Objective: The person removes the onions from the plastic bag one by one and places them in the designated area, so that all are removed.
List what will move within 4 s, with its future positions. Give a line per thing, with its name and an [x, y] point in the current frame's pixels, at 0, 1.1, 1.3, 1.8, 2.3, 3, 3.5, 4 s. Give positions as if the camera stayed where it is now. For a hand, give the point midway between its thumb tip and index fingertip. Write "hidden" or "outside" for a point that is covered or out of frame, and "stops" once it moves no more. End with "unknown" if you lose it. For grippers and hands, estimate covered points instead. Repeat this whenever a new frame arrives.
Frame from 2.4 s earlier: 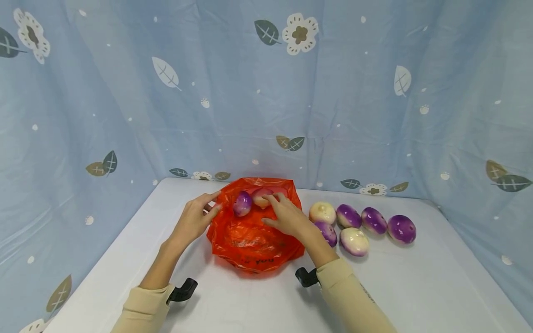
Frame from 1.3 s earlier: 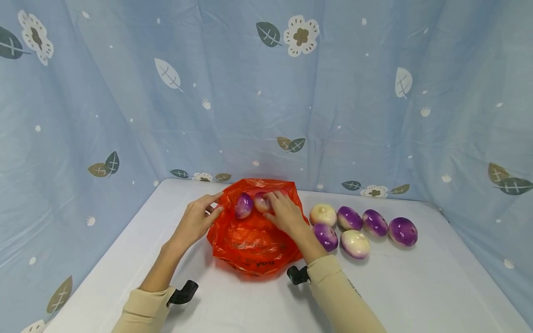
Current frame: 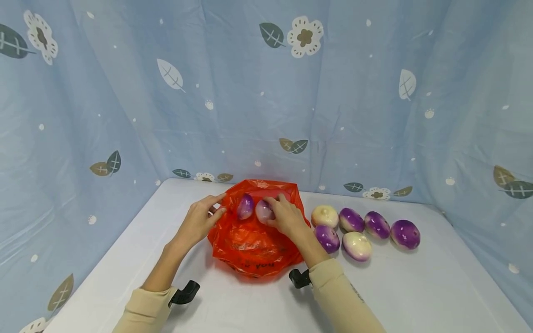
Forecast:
pale purple and white onion: [266, 210] [264, 213] [267, 215] [278, 217] [295, 220] [325, 223] [346, 226] [367, 226]
right hand: [261, 210] [259, 215] [263, 216] [274, 218] [294, 222] [327, 227] [348, 230] [371, 230]

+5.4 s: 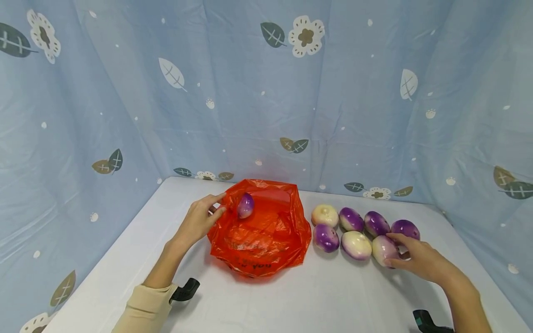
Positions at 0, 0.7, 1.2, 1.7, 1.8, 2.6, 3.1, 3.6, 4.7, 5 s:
right hand: [387, 252] [388, 251] [389, 243] [388, 237] [387, 236] [353, 224] [325, 225] [299, 229] [259, 239] [253, 232]

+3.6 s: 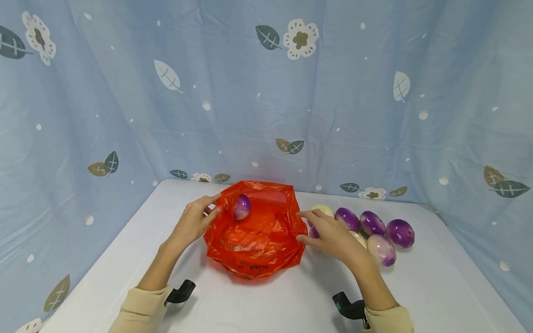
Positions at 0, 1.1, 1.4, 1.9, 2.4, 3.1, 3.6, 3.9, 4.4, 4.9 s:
deep purple onion: [242, 207] [242, 207] [242, 207] [242, 207] [241, 206] [244, 209] [246, 212] [247, 212] [248, 214] [249, 216]
right hand: [295, 229] [255, 240] [250, 233] [238, 215] [236, 215] [239, 213] [240, 215] stops

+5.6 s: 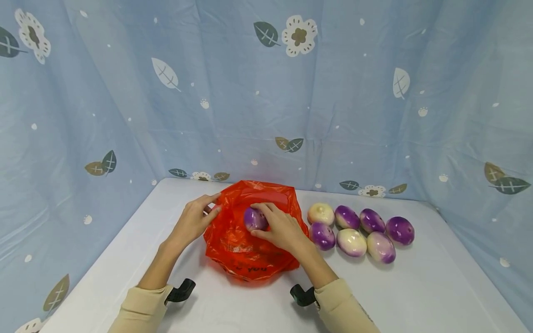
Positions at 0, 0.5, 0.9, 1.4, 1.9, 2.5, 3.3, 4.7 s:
deep purple onion: [256, 220] [265, 220] [280, 219] [304, 216] [325, 217] [359, 219] [401, 235] [412, 255]
right hand: [249, 220] [257, 223] [273, 221] [300, 218] [323, 220] [357, 222] [400, 236] [411, 255]

